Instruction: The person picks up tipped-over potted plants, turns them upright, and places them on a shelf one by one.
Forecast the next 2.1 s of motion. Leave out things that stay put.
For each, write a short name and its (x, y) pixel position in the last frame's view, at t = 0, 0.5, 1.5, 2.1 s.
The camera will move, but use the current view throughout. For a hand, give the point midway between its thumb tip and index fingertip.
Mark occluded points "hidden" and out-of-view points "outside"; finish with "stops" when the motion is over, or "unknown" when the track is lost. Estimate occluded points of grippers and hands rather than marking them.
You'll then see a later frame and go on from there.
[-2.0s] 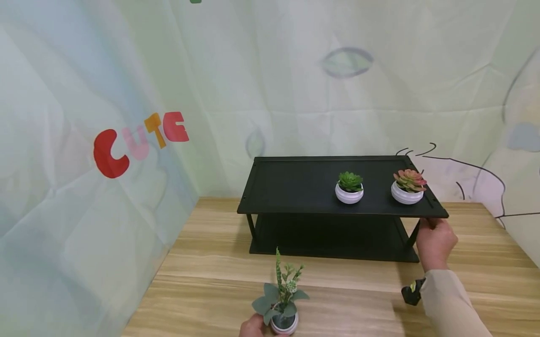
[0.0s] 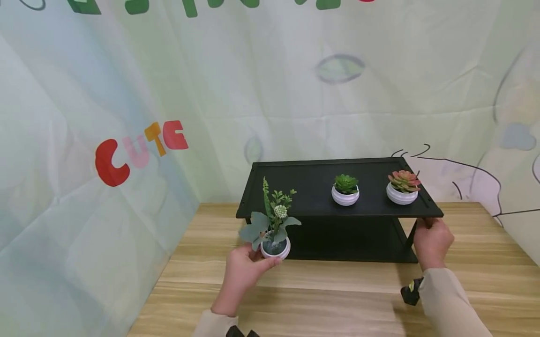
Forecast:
leafy plant in a small white pot: (275, 234) (276, 221) (273, 196) (273, 189)
left hand: (266, 253) (267, 237) (265, 211) (264, 203)

